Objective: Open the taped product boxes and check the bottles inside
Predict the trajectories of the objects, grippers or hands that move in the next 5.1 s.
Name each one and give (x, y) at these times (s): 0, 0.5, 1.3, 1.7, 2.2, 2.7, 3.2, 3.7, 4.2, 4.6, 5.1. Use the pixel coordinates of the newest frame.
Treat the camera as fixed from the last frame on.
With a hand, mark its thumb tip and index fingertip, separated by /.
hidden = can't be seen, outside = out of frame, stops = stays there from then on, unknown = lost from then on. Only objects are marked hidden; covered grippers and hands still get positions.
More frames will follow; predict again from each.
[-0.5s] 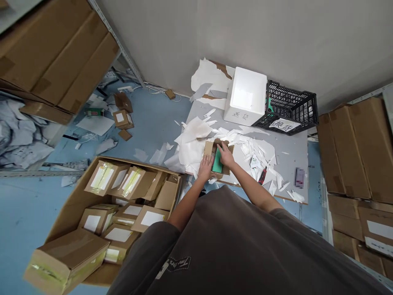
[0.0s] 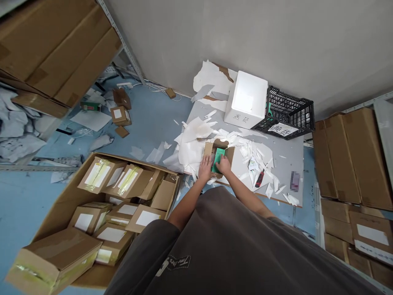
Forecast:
green and white product box: (219, 159) (219, 159) (235, 156) (249, 165) (246, 170) stops
left hand: (215, 175)/(211, 156) (218, 175)/(212, 157) (217, 174)/(211, 155) (239, 182)/(248, 170) (243, 175)/(245, 166) (246, 175)/(245, 159) (243, 173)/(252, 164) (251, 169)/(243, 161) (245, 171)/(248, 163) (250, 163)/(250, 158) (246, 162)/(249, 161)
right hand: (217, 161)/(221, 153) (213, 161)/(223, 152) (233, 161)/(243, 147) (251, 166)/(250, 161) (253, 172)/(250, 169) (245, 174)/(246, 161) (246, 174)/(243, 161) (244, 173)/(246, 161) (244, 172)/(245, 163) (244, 172)/(245, 161) (244, 169)/(247, 160)

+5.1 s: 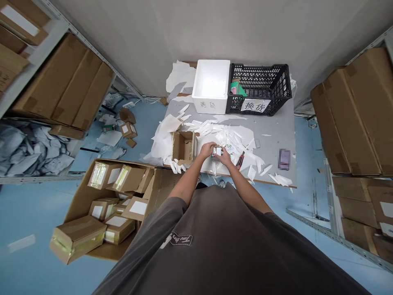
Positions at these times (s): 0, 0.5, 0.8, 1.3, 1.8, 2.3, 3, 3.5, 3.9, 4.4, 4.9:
light blue bottle: hidden hidden (215, 152) (216, 152) (216, 151) (217, 136) (224, 129) (228, 125) stops
left hand: (213, 147)/(218, 145) (216, 151)/(218, 145) (209, 151)/(215, 145) (216, 159)/(217, 146) (217, 158)/(218, 146) (218, 160)/(214, 138) (226, 149)/(217, 125) stops
right hand: (213, 155)/(218, 145) (220, 153)/(219, 144) (219, 159)/(219, 146) (219, 155)/(218, 149) (218, 157)/(218, 152) (222, 132)/(229, 124) (222, 139)/(230, 117) (221, 137)/(235, 115) (221, 137)/(233, 115) (218, 139)/(234, 114) (220, 136)/(232, 116)

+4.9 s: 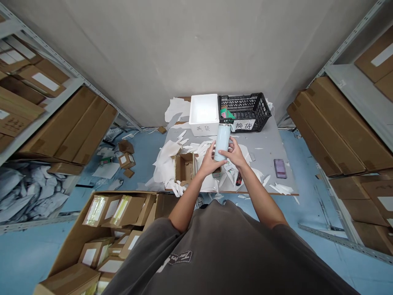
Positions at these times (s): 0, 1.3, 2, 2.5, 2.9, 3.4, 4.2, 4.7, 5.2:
light blue bottle: (222, 142) (223, 146) (218, 158) (219, 165) (218, 166) (217, 168) hidden hidden hidden
left hand: (227, 161)/(215, 141) (215, 153)/(212, 144) (219, 176)/(216, 161) (213, 174)/(213, 158) (215, 170)/(222, 161) (217, 167)/(215, 162) (216, 171)/(216, 162) (215, 173)/(216, 168) (215, 175)/(217, 170)
right hand: (219, 151)/(227, 134) (221, 152)/(223, 142) (215, 165)/(218, 154) (216, 171)/(218, 161) (215, 175)/(217, 162) (220, 175)/(219, 163) (217, 175)/(219, 169) (217, 173)/(219, 170) (220, 174)/(219, 172)

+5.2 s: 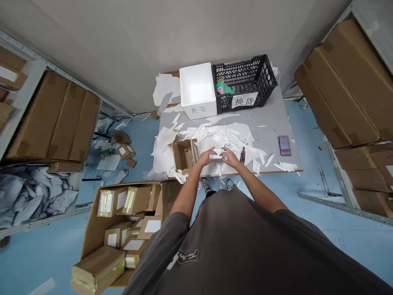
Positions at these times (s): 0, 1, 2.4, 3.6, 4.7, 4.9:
small open cardboard box: (184, 155) (184, 155) (187, 157) (321, 189) hidden hidden
green and white product box: (216, 157) (222, 131) (248, 82) stops
left hand: (216, 160)/(217, 156) (217, 137)/(212, 129) (187, 176)/(186, 169) (299, 201)/(309, 198) (156, 234)/(140, 230) (140, 246)/(122, 247)
right hand: (221, 159)/(219, 157) (219, 135)/(223, 130) (189, 167)/(184, 161) (311, 209)/(317, 208) (173, 200)/(159, 193) (148, 216)/(127, 213)

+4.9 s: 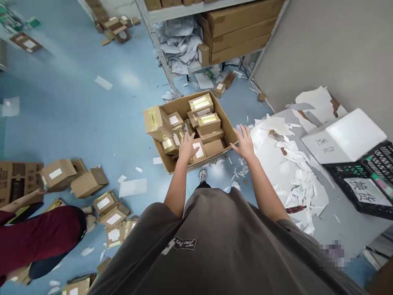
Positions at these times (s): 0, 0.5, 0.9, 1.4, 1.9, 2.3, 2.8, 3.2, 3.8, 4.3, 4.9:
small cardboard box with yellow tape: (209, 123) (209, 123) (207, 122) (209, 126) (245, 126) (280, 167) (281, 167) (282, 166) (284, 165) (289, 164) (285, 163)
left hand: (200, 147)/(195, 133) (198, 131)/(194, 117) (202, 129)/(200, 117) (203, 134)/(203, 120) (234, 133)/(245, 116) (271, 174)/(278, 160) (277, 179)/(274, 163) (271, 176)/(279, 166) (286, 161)/(288, 156) (288, 161)/(294, 152) (276, 169)/(282, 159)
right hand: (232, 145)/(234, 128) (218, 125)/(216, 110) (213, 126)/(207, 115) (218, 129)/(209, 119) (252, 137)/(255, 118) (284, 179)/(290, 165) (282, 182)/(290, 172) (275, 181)/(280, 173) (289, 172)/(294, 167) (297, 170)/(302, 167) (281, 176)/(289, 168)

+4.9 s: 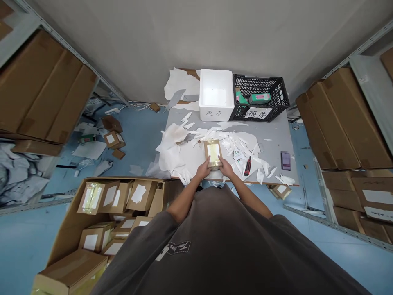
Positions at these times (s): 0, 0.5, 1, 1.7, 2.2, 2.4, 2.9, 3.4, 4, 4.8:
small cardboard box with yellow tape: (213, 154) (213, 154) (215, 157) (217, 157) (221, 157) (218, 158) (219, 157) (221, 157) (221, 157) (215, 160)
red and black utility knife: (248, 166) (248, 166) (248, 166) (247, 165) (232, 148) (219, 150) (218, 153) (231, 167) (237, 162) (231, 165)
left hand: (213, 167)/(208, 154) (212, 162)/(209, 150) (214, 161)/(208, 149) (217, 166)/(208, 148) (218, 166)/(212, 150) (217, 166)/(212, 150) (219, 165)/(212, 150) (219, 164)/(212, 151) (221, 170)/(226, 161) (218, 173)/(220, 157)
right hand: (220, 166)/(219, 154) (219, 164)/(217, 152) (221, 155)/(220, 146) (247, 163)/(247, 163) (232, 153)/(231, 149) (220, 154)/(219, 152) (219, 158)/(218, 153) (234, 175)/(232, 170) (228, 163)/(233, 160) (232, 167)/(232, 169)

